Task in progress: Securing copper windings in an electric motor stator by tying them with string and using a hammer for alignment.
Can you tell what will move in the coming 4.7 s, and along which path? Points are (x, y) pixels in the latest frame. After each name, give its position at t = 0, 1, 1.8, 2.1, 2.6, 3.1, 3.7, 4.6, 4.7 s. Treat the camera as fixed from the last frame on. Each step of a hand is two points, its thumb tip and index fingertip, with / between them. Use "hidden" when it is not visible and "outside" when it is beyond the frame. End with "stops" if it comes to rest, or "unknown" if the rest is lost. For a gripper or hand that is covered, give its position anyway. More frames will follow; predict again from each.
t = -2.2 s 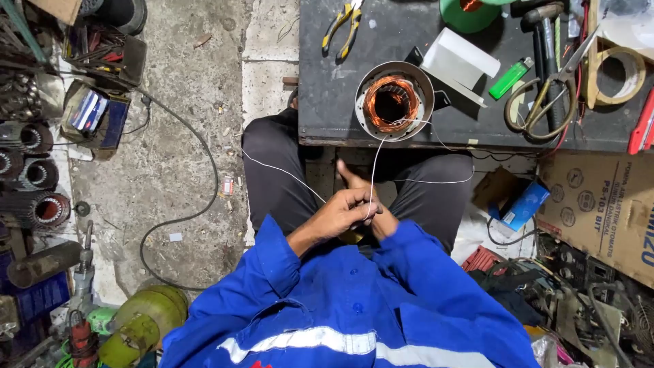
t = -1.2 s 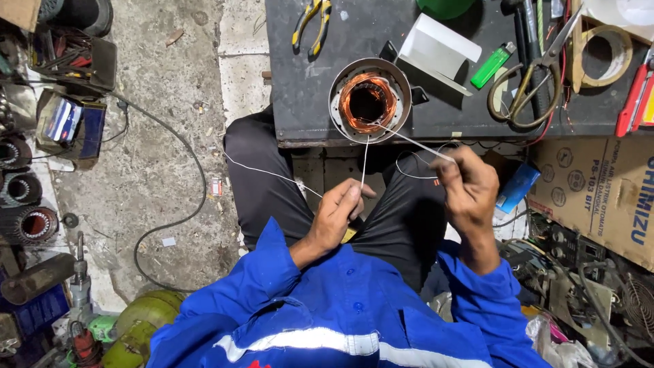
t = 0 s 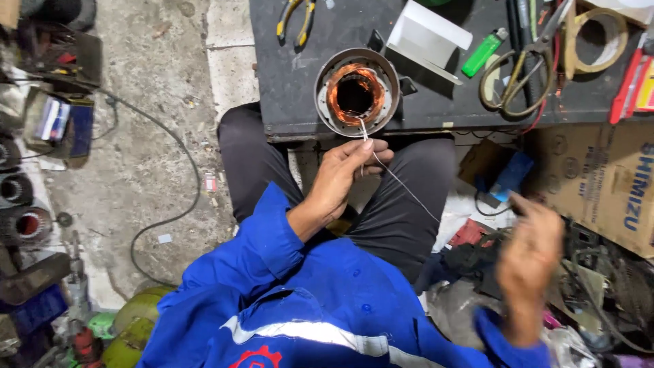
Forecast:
white string: (384, 167) (380, 176) (380, 174) (371, 153) (374, 139) (363, 142) (365, 139) (367, 120) (365, 120)
left hand: (369, 144)/(386, 145) (357, 138)/(378, 146) (363, 135)/(381, 142) (367, 132)/(382, 139) (364, 133)/(382, 139) (360, 137)/(377, 136) (360, 145)/(368, 139) (350, 115)/(355, 107) (351, 117)/(357, 110)
right hand: (528, 220)/(513, 196) (403, 238)/(393, 230) (442, 235)/(438, 216) (383, 164)/(385, 158) (387, 155)/(380, 155) (364, 166)/(361, 169) (362, 151)/(362, 156) (379, 125)/(369, 130) (379, 127)/(367, 130)

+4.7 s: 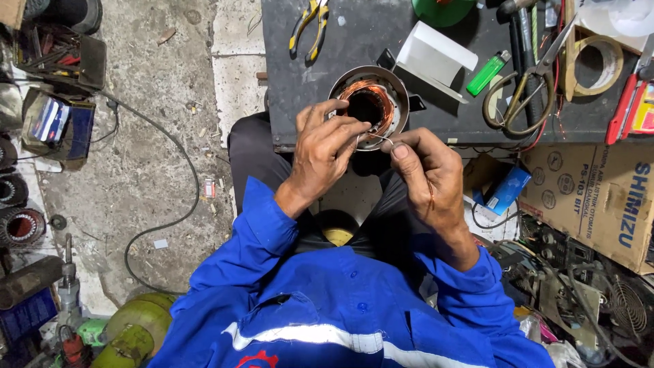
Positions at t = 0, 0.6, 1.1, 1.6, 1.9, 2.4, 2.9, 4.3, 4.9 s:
white string: (379, 137) (376, 174) (375, 188) (376, 189) (378, 191) (393, 174) (383, 181) (396, 148) (399, 155)
copper wire needle: (430, 194) (426, 259) (413, 280) (408, 279) hidden hidden hidden (415, 160) (400, 161)
left hand: (364, 132)/(370, 126) (368, 136)/(375, 130) (370, 136)/(373, 131) (370, 151)/(374, 146) (366, 157)/(375, 147) (369, 141)/(371, 138) (359, 162)/(372, 148) (369, 150)/(373, 141) (369, 147)/(371, 140)
right hand: (394, 144)/(382, 146) (387, 216)/(378, 212) (385, 241)/(377, 236) (385, 243)/(380, 239) (390, 241)/(385, 239) (419, 205)/(414, 198) (408, 216)/(405, 203) (423, 161)/(415, 155) (368, 157)/(360, 172)

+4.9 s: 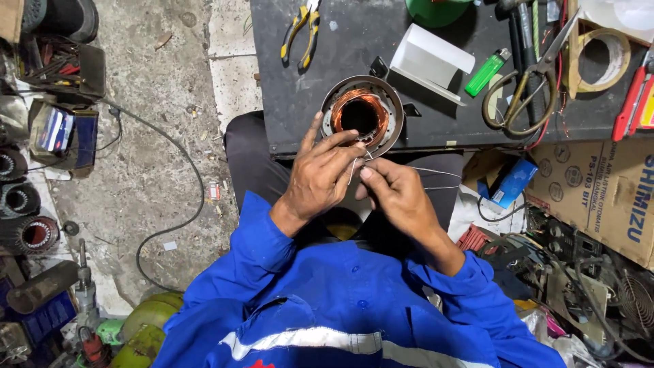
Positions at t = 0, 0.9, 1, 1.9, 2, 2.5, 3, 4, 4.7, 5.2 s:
white string: (393, 167) (402, 164) (403, 163) (383, 154) (380, 153) (369, 149) (366, 147) (365, 162) (371, 165) (407, 168)
copper wire needle: (394, 172) (367, 176) (368, 177) hidden hidden hidden hidden hidden hidden (616, 11)
right hand: (363, 169)/(356, 183) (387, 207)/(376, 191) (385, 205)/(377, 194) (408, 146)/(403, 153) (404, 145)/(401, 152) (385, 154)/(381, 152) (373, 156)/(371, 151) (351, 133)/(365, 134) (354, 120)/(365, 125) outside

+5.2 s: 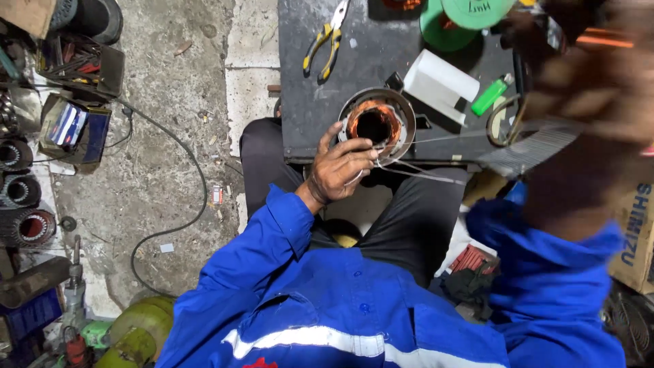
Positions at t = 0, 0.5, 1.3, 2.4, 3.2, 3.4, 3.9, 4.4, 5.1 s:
white string: (419, 172) (425, 181) (389, 163) (387, 167) (385, 158) (401, 154) (359, 181) (358, 178) (369, 157)
left hand: (368, 165)/(372, 166) (372, 174)/(374, 169) (371, 179)/(371, 171) (373, 179)/(373, 170) (371, 177)/(372, 169) (372, 177)/(373, 169) (372, 178)/(368, 169) (371, 171)/(366, 169) (369, 152)/(370, 154)
right hand: (513, 12)/(517, 21) (621, 344)/(636, 323) (397, 179)/(391, 173) (392, 184)/(383, 182) (391, 176)/(392, 175) (430, 160)/(412, 167) (371, 148)/(385, 154) (368, 136)/(382, 137) (385, 142)/(394, 151)

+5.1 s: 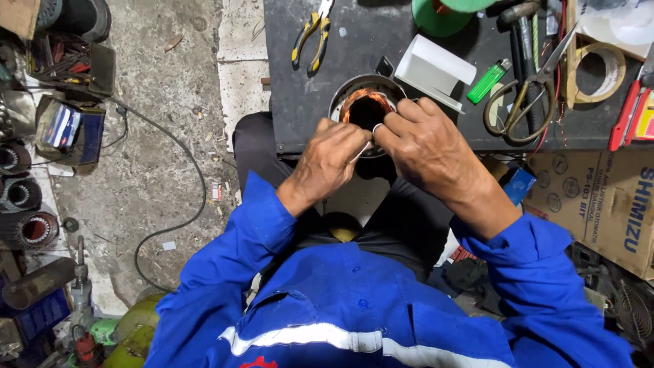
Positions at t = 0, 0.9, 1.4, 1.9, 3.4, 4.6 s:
white string: (366, 148) (365, 153) (366, 167) (379, 171) (385, 155) (406, 125)
left hand: (366, 143)/(367, 144) (373, 156)/(373, 153) (373, 162)/(374, 155) (376, 159)/(374, 153) (380, 159)/(376, 156) (376, 146)/(374, 142)
right hand: (382, 132)/(392, 141) (383, 126)/(396, 136) (378, 118)/(392, 131) (373, 118)/(386, 128) (394, 152)/(399, 159) (482, 115)/(504, 99)

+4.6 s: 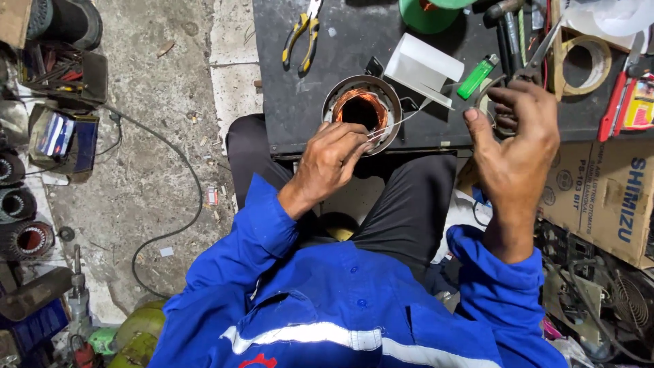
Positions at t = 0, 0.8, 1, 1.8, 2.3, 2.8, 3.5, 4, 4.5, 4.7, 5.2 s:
white string: (396, 123) (387, 129) (389, 129) (376, 140) (374, 144) (373, 142) (370, 144) (369, 146) (371, 143) (369, 144) (393, 152)
left hand: (368, 144)/(365, 140) (366, 145)/(366, 146) (369, 147)/(369, 148) (368, 151)/(369, 151) (369, 151)/(368, 152) (369, 148)/(370, 138) (353, 132)/(348, 134) (372, 134)/(372, 137) (374, 130)/(388, 113) (372, 126)/(389, 110) (372, 152)/(380, 152)
right hand: (469, 110)/(490, 94) (369, 140)/(371, 139) (377, 142)/(375, 141) (377, 134)/(391, 122) (379, 141)/(379, 141) (376, 139)/(376, 144) (384, 154)/(375, 150) (383, 170)/(373, 154) (391, 162)/(376, 152) (396, 162)/(377, 152) (419, 171)/(408, 160)

